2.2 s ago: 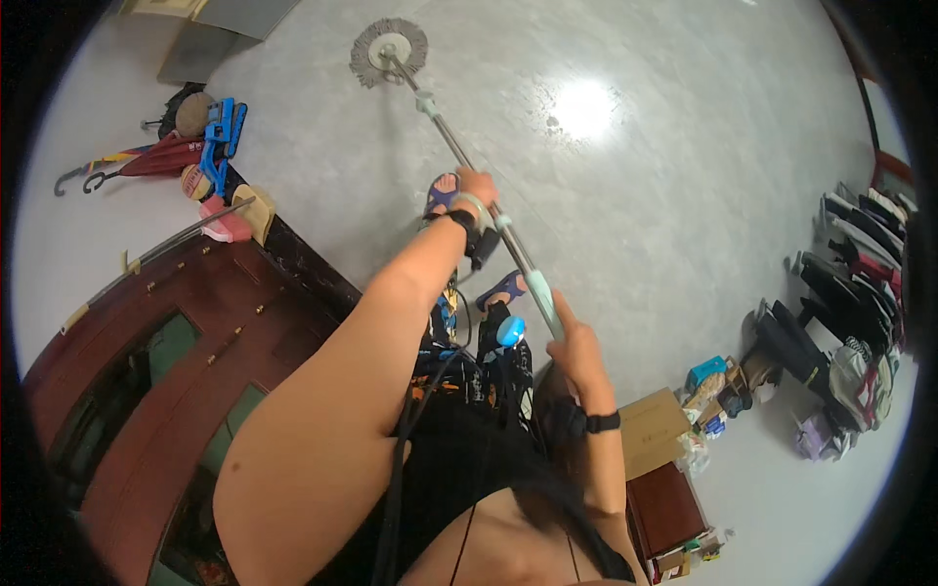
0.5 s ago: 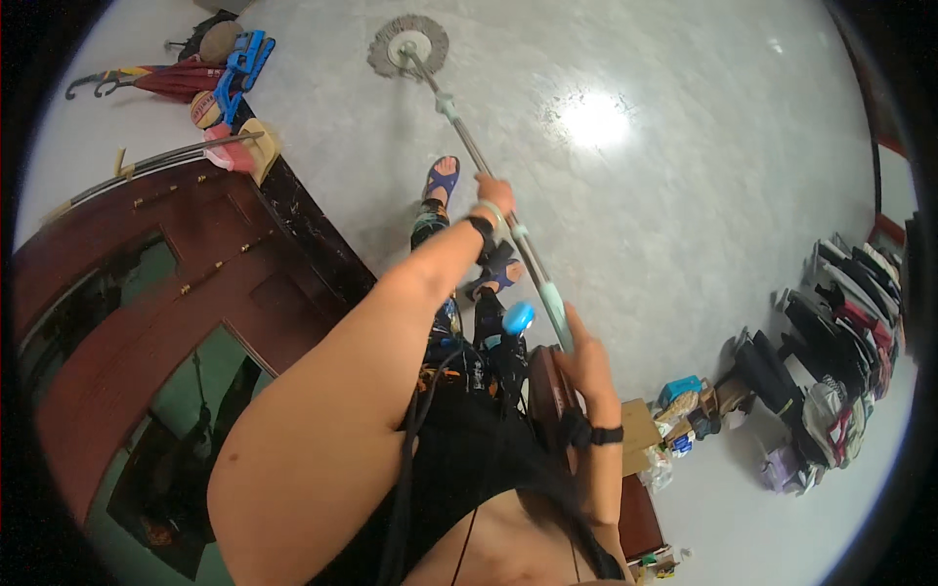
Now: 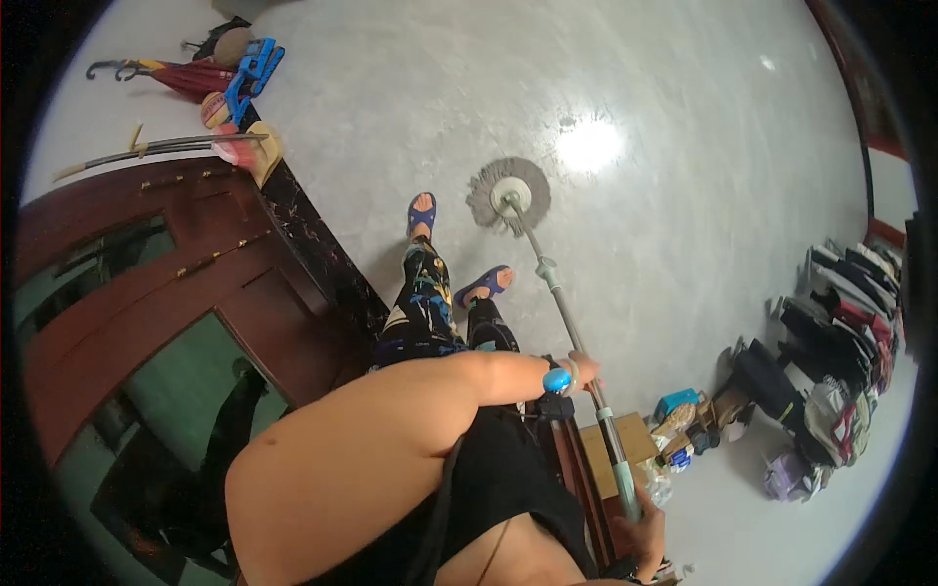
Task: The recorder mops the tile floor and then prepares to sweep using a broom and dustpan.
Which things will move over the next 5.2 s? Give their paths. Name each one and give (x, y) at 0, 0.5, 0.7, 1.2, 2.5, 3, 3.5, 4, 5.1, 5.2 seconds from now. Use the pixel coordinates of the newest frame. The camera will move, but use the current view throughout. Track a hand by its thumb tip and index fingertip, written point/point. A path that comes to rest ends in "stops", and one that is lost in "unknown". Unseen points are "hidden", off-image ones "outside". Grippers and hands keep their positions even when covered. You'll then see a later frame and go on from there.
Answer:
spin mop with round grey head: (510, 196) (408, 71) (362, 41) (330, 115) (278, 91) (326, 170) (395, 214) (292, 134) (287, 138) (288, 145)
pink broom with yellow grip: (234, 146) (234, 146) (234, 146) (234, 146) (234, 146) (234, 146) (234, 146) (234, 146) (244, 174) (247, 184)
yellow long-handled dustpan: (265, 151) (265, 151) (265, 151) (265, 151) (265, 151) (265, 151) (265, 151) (265, 151) (269, 163) (273, 170)
left hand: (598, 364)/(590, 366) (509, 197)/(497, 198) (445, 124)/(437, 129) (446, 212)/(429, 206) (380, 161)/(367, 162) (478, 267)/(460, 255) (533, 351)/(532, 349) (318, 186)/(314, 184) (165, 169)/(159, 173) (168, 189)/(161, 193)
right hand: (620, 523)/(635, 485) (543, 364)/(558, 309) (474, 260)/(484, 210) (509, 359)/(504, 311) (398, 291)/(401, 237) (532, 411)/(527, 362) (556, 484)/(568, 460) (487, 380)/(483, 327) (487, 344)/(482, 288) (496, 340)/(490, 285)

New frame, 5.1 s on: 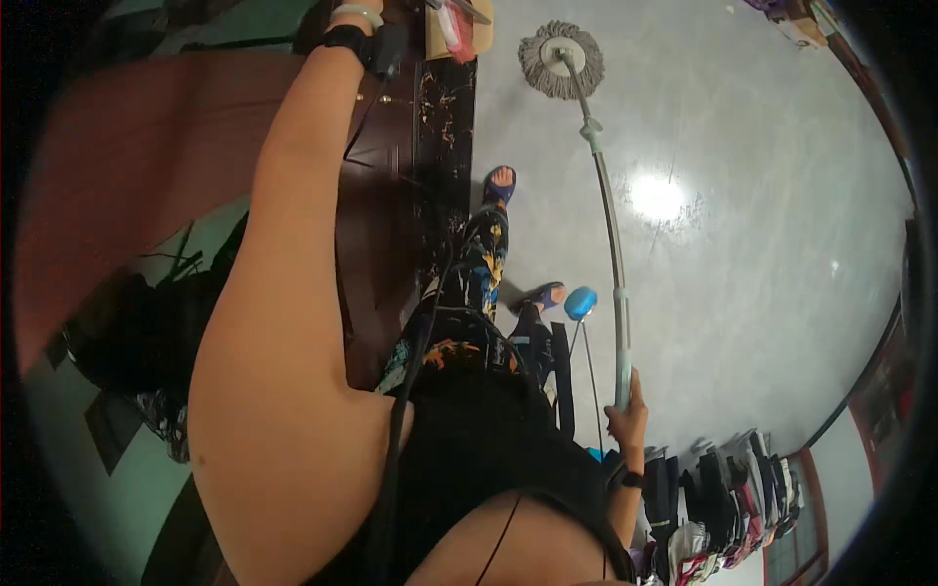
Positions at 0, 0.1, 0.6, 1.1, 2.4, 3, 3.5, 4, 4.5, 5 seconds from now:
spin mop with round grey head: (561, 59) (559, 68) (565, 120) (565, 134) (589, 134) (562, 109) (547, 26) (536, 162) (534, 155) (420, 29)
pink broom with yellow grip: (456, 29) (453, 47) (459, 204) (448, 283) (444, 271) stops
yellow long-handled dustpan: (472, 32) (472, 45) (475, 178) (469, 251) (458, 234) stops
left hand: outside outside (418, 181)/(396, 169) (411, 309)/(397, 305) (462, 413)/(463, 409) (619, 294)/(600, 284) (605, 181)/(586, 163) (605, 307)/(573, 286) (592, 335)/(584, 320) (527, 141)/(506, 123)
right hand: (613, 411)/(635, 369) (616, 408)/(637, 366) (649, 353)/(661, 313) (644, 359)/(658, 319) (630, 362)/(647, 324) (599, 399)/(623, 366) (590, 271)/(610, 231) (602, 420)/(617, 389) (590, 440)/(611, 411) (555, 261)/(566, 220)

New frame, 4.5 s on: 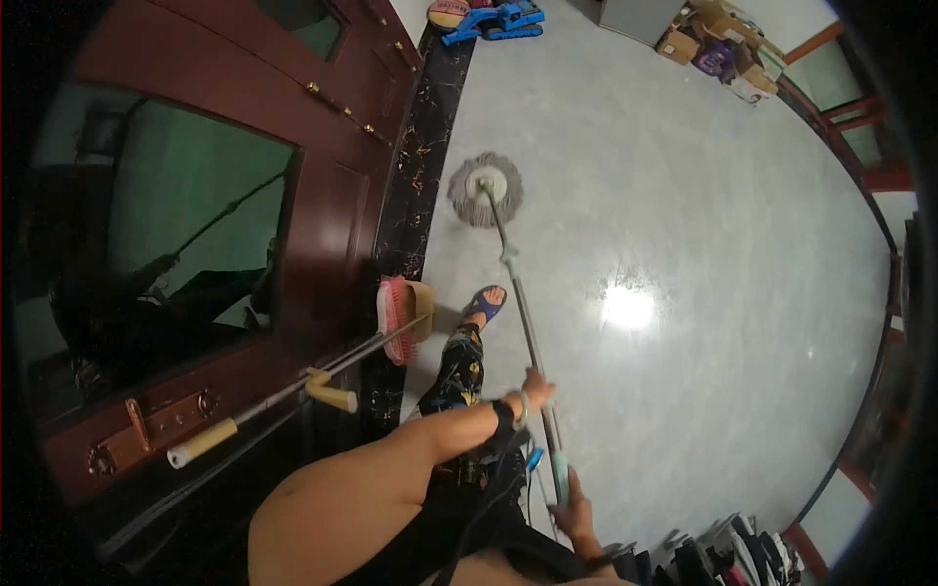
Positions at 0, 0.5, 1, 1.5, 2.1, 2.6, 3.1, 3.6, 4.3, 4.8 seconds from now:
spin mop with round grey head: (485, 188) (407, 69) (416, 171) (424, 212) (448, 193) (472, 253) (458, 262) (448, 268) (460, 257) (455, 258)
left hand: (547, 390)/(539, 377) (483, 185)/(466, 170) (522, 324)/(494, 307) (515, 378)/(494, 365) (529, 359)/(504, 349) (594, 403)/(592, 410) (470, 254)/(476, 256) (346, 373)/(368, 348) (325, 462)/(339, 439) (328, 457)/(341, 434)
right hand: (548, 506)/(574, 466) (497, 272)/(510, 233) (553, 451)/(558, 405) (543, 505)/(555, 465) (550, 501)/(560, 456) (628, 563)/(643, 529) (390, 393)/(395, 341) (263, 222)/(259, 203) (276, 219)/(276, 204) (269, 248)/(264, 227)

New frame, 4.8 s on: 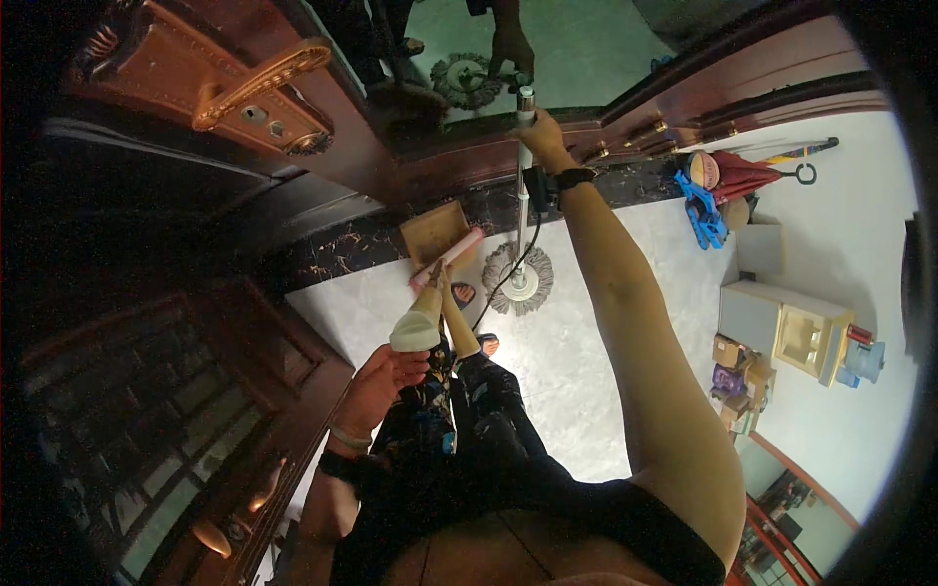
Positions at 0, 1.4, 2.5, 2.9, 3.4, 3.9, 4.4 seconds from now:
pink broom with yellow grip: (447, 259) (447, 259) (416, 284) (425, 328) (575, 447) (453, 560) (418, 562)
yellow long-handled dustpan: (435, 234) (435, 234) (468, 302) (508, 393) (535, 495) (548, 554) outside
left hand: (392, 359)/(411, 346) (355, 367)/(366, 354) (397, 336)/(398, 348) (395, 427)/(377, 433) (468, 492)/(446, 491) (543, 542)/(532, 538) outside/(529, 584)
right hand: (509, 134)/(524, 117) (546, 140)/(557, 133) (407, 397)/(407, 386) (497, 548)/(492, 541) outside/(507, 585) outside outside

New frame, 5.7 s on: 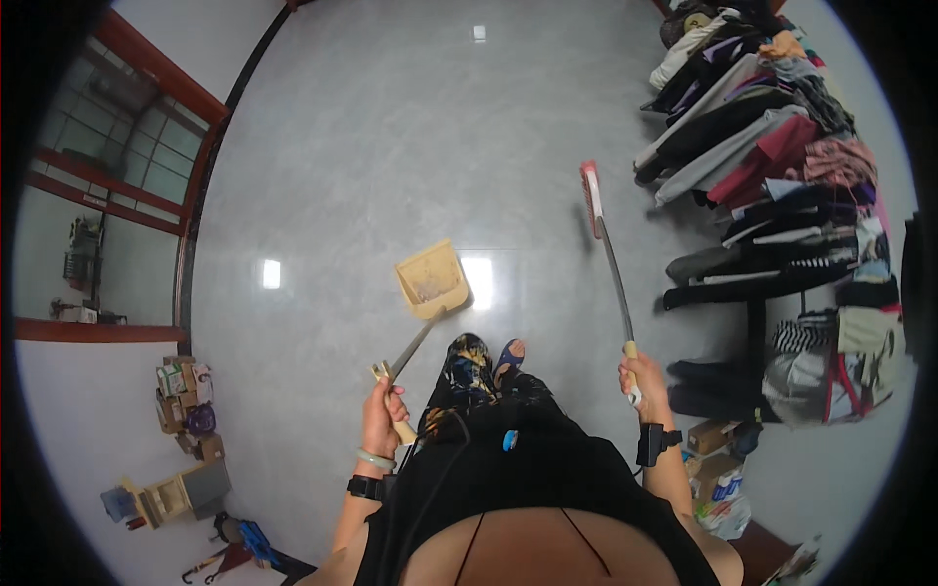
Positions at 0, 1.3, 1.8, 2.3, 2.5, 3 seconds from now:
pink broom with yellow grip: (592, 199) (611, 42) (615, 57) (534, 39) (499, 29) (407, 42)
yellow long-handled dustpan: (432, 278) (498, 53) (476, 52) (449, 43) (440, 36) (366, 56)
left hand: (382, 377)/(399, 392) (465, 82)/(482, 94) (456, 69)/(471, 79) (424, 55)/(437, 64) (413, 54)/(426, 61) (354, 78)/(368, 81)
right hand: (624, 359)/(623, 352) (618, 85)/(618, 87) (601, 79)/(602, 80) (540, 74)/(543, 76) (520, 65)/(523, 66) (475, 45)/(473, 47)

